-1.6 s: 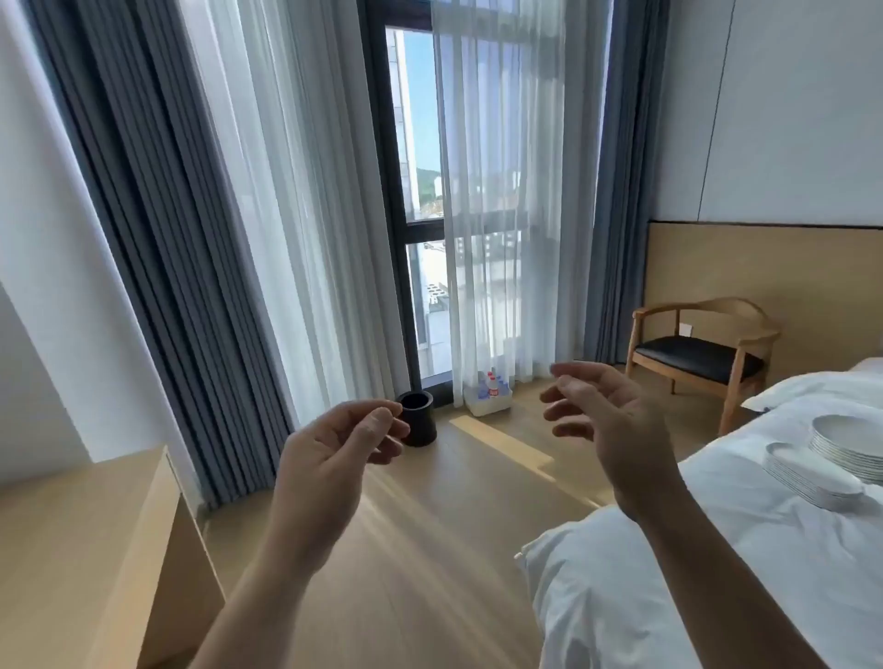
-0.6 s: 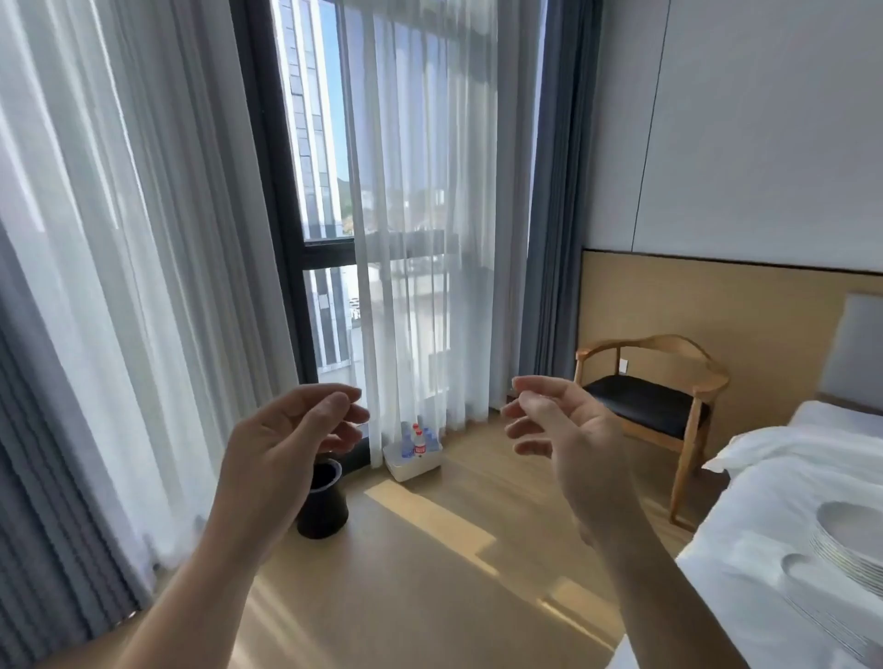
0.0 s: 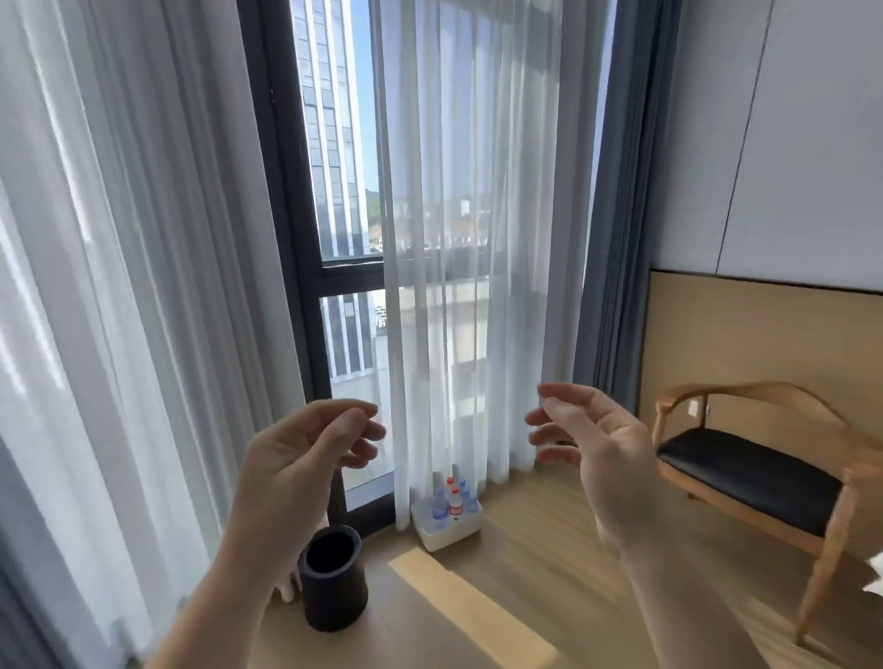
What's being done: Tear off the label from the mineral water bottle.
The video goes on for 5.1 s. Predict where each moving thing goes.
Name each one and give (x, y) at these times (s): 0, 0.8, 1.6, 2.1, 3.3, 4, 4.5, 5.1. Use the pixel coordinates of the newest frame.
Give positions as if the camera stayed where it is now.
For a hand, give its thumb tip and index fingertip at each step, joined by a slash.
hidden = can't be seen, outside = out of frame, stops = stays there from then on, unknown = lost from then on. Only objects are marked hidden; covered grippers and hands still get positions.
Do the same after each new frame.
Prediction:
left hand: (355, 416)/(377, 412) (425, 303)/(434, 302) (421, 280)/(427, 278) (438, 309)/(443, 307) (442, 470)/(446, 469) (439, 498)/(437, 494) (422, 483)/(420, 482) (438, 492)/(434, 490)
right hand: (550, 400)/(533, 392) (498, 303)/(491, 300) (463, 280)/(459, 278) (465, 309)/(462, 307) (463, 464)/(460, 461) (451, 463)/(448, 462) (447, 470)/(442, 470) (446, 468)/(442, 467)

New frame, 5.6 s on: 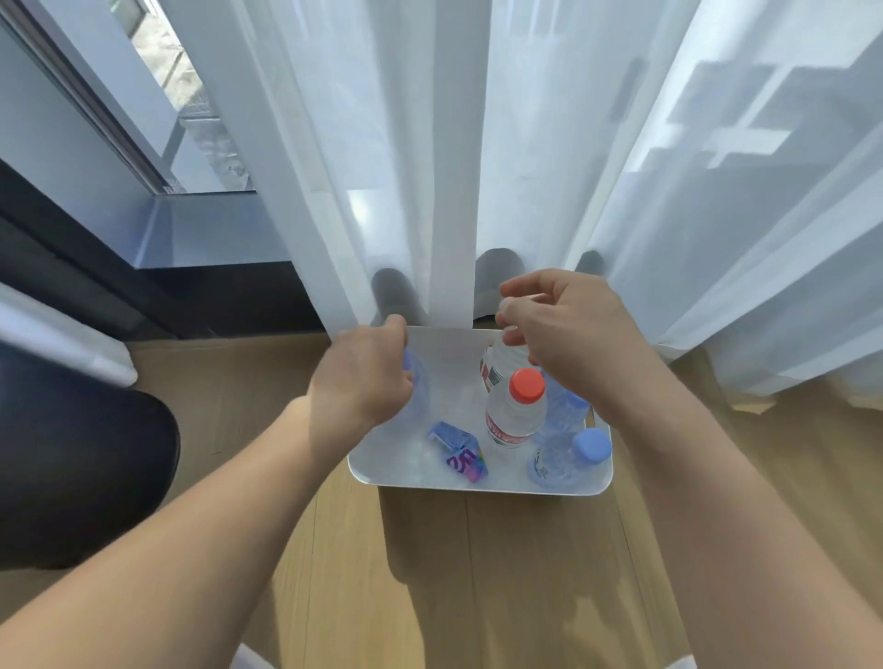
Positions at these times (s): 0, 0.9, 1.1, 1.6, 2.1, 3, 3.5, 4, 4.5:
purple-capped water bottle: (411, 389) (349, 371) (331, 384) (310, 381) (390, 424) stops
blue and purple label: (459, 451) (438, 443) (435, 434) (408, 374) stops
red-capped water bottle: (516, 408) (516, 408) (516, 408) (516, 408) (516, 408) (501, 338) (577, 329) (576, 312) (575, 301)
red and white label: (508, 428) (508, 428) (508, 428) (508, 428) (508, 428) (495, 351) (574, 328) (533, 330) (505, 332)
left hand: (400, 358)/(395, 343) (362, 343)/(366, 322) (345, 355)/(346, 331) (332, 355)/(344, 332) (391, 390)/(406, 375) (424, 247)/(456, 262) (533, 283)/(546, 284) (480, 310)/(484, 314) (430, 231)/(439, 287)
right hand: (508, 301)/(489, 291) (447, 461)/(457, 453) (441, 453)/(449, 447) (430, 398)/(419, 376) (541, 347)/(517, 328) (559, 279)/(538, 257) (693, 125)/(615, 163) (605, 152)/(581, 187) (591, 173)/(592, 204)

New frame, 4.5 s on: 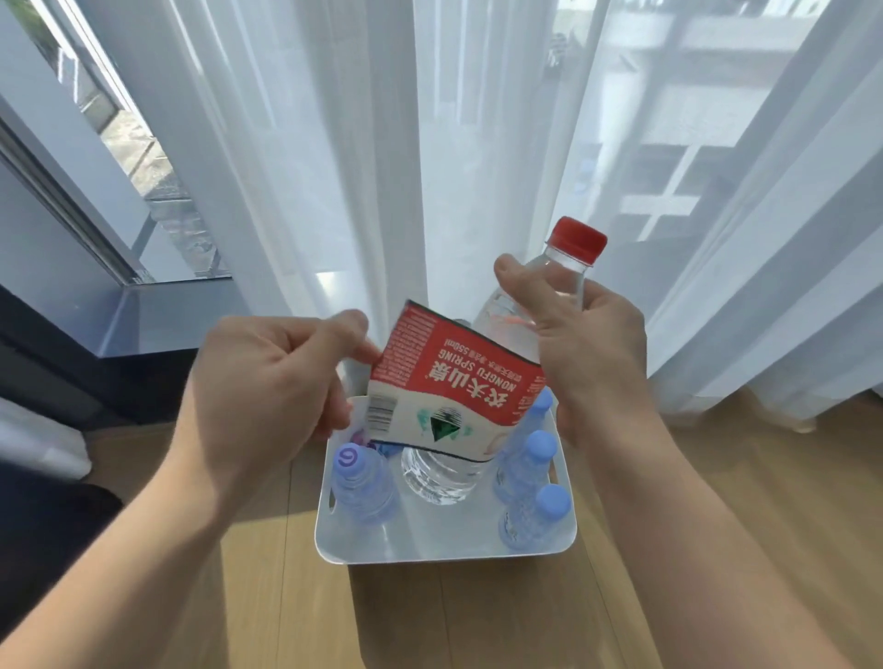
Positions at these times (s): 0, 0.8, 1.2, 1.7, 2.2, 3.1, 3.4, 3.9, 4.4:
red-capped water bottle: (504, 356) (466, 374) (474, 356) (452, 373) (387, 370) (441, 466) (461, 469) (467, 487) (467, 487)
red and white label: (453, 386) (442, 451) (427, 448) (450, 500) (485, 443) (576, 363) (624, 383) (611, 378) (379, 351)
left hand: (375, 309)/(387, 352) (458, 362)/(450, 328) (401, 324)/(417, 364) (502, 413)/(452, 346) (420, 397)/(385, 326) (452, 505)/(440, 451) (464, 507)/(453, 447) (438, 489)/(451, 432) (361, 339)/(355, 328)
right hand: (500, 257)/(508, 278) (450, 275)/(462, 302) (467, 254)/(481, 275) (420, 284)/(449, 296) (433, 356)/(431, 376) (597, 316)/(583, 321) (648, 325)/(630, 335) (634, 331)/(618, 340) (494, 305)/(491, 266)

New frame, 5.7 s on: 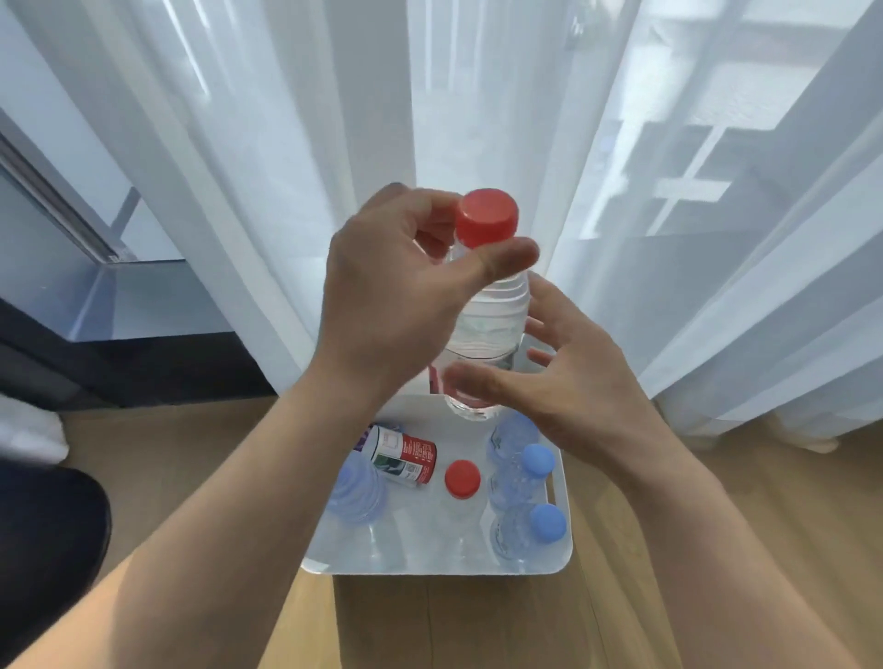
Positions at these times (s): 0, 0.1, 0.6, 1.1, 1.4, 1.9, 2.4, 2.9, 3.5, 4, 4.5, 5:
red-capped water bottle: (484, 310) (492, 331) (586, 311) (583, 299) (560, 320) (546, 326) (523, 344) (506, 344) (392, 331) (355, 310) (213, 287) (222, 303)
red and white label: (469, 379) (482, 393) (540, 370) (515, 353) (511, 383) (503, 402) (470, 397) (489, 428) (409, 412) (462, 370) (431, 429) (451, 438)
left hand: (541, 237)/(505, 212) (551, 228)/(508, 205) (548, 361)/(524, 315) (549, 513)/(563, 489) (494, 488)/(568, 511) (492, 342)/(474, 320) (370, 268)/(368, 286) (505, 376)/(474, 315) (432, 390)/(397, 285) (404, 365)/(342, 276) (255, 314)/(178, 261) (256, 339)/(192, 259)
right hand: (443, 369)/(477, 270) (442, 352)/(477, 275) (603, 253)/(579, 237) (561, 250)/(626, 255) (552, 259)/(606, 267) (545, 286)/(578, 248) (528, 342)/(514, 252) (482, 314)/(518, 255) (447, 378)/(450, 356) (453, 344)/(448, 360) (423, 419)/(417, 425) (420, 371)/(413, 346)

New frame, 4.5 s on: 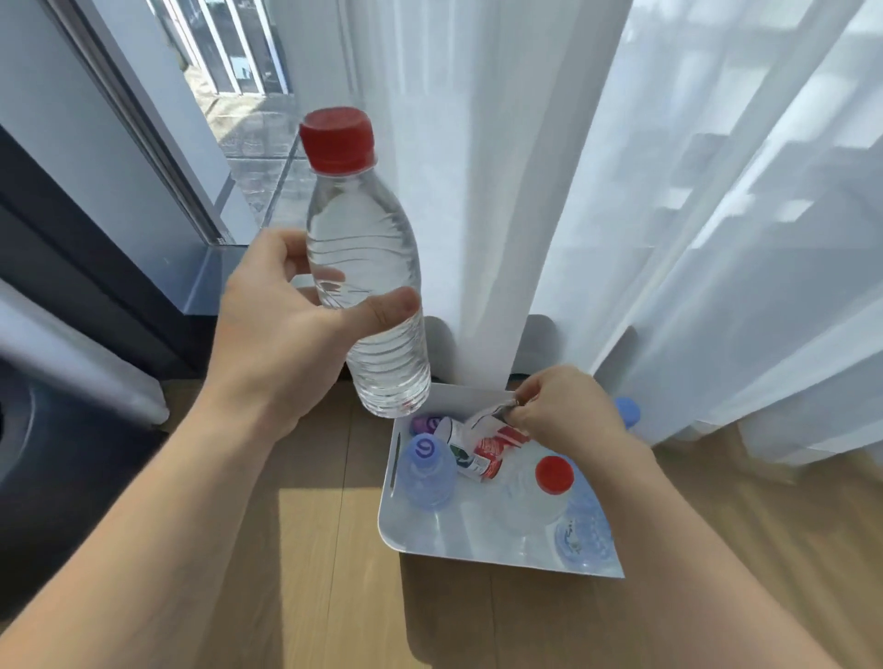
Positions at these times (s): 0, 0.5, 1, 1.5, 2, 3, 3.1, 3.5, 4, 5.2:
red-capped water bottle: (367, 269) (355, 284) (522, 331) (498, 452) (483, 512) stops
red and white label: (499, 425) (518, 436) stops
blue-capped water bottle: (582, 538) (582, 538) (582, 538) (582, 538) (586, 532) (642, 400) (640, 398) (714, 385) (695, 363) (722, 388)
clear label with blue print: hidden hidden hidden hidden hidden (676, 456) (683, 457) (697, 440) (660, 422) (449, 415)
left hand: (421, 295)/(350, 243) (409, 318)/(350, 242) (566, 352)/(507, 291) (508, 488)/(505, 423) (485, 536)/(504, 472) (662, 371)/(670, 376) (639, 378)/(642, 370) (624, 371)/(623, 373) (556, 352)/(562, 313) (447, 399)/(435, 377)
right hand: (513, 412)/(506, 418) (511, 365)/(500, 341) (577, 453)/(574, 429) (613, 425)/(581, 401) (609, 553)/(620, 510) (816, 239)/(727, 254) (803, 237)/(707, 245) (831, 221)/(760, 254) (748, 242)/(759, 250) (697, 285)/(766, 278)

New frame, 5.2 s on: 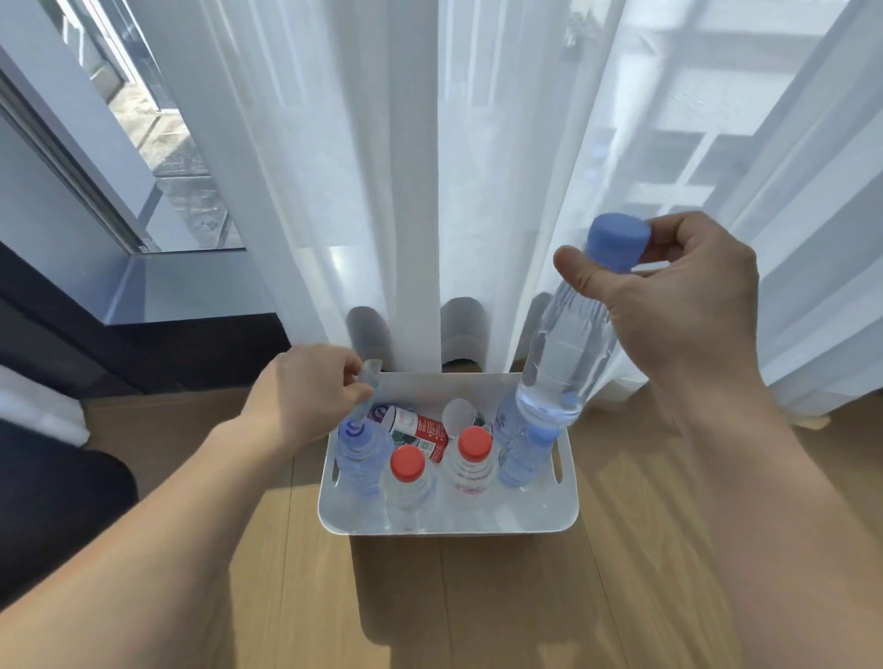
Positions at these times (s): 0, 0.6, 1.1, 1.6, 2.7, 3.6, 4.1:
blue-capped water bottle: (579, 328) (567, 404) (579, 445) (512, 506) (511, 496) stops
clear label with blue print: (364, 389) (304, 470) (340, 514) (369, 520) stops
blue-capped water bottle: (528, 451) (528, 451) (528, 451) (528, 451) (579, 293) (610, 315) (588, 319)
clear label with blue print: hidden hidden hidden hidden (545, 320) (523, 362) (337, 435)
left hand: (370, 379)/(360, 360) (301, 452)/(296, 452) (338, 467)/(335, 475) (334, 365)/(331, 385) (465, 278)/(479, 280) (463, 341)/(472, 341) (332, 410)/(339, 415)
right hand: (556, 240)/(617, 230) (551, 386)/(570, 347) (565, 426)/(575, 381) (548, 507)/(529, 492) (737, 137)/(661, 189) (637, 129)/(599, 182) (574, 193)/(601, 202)

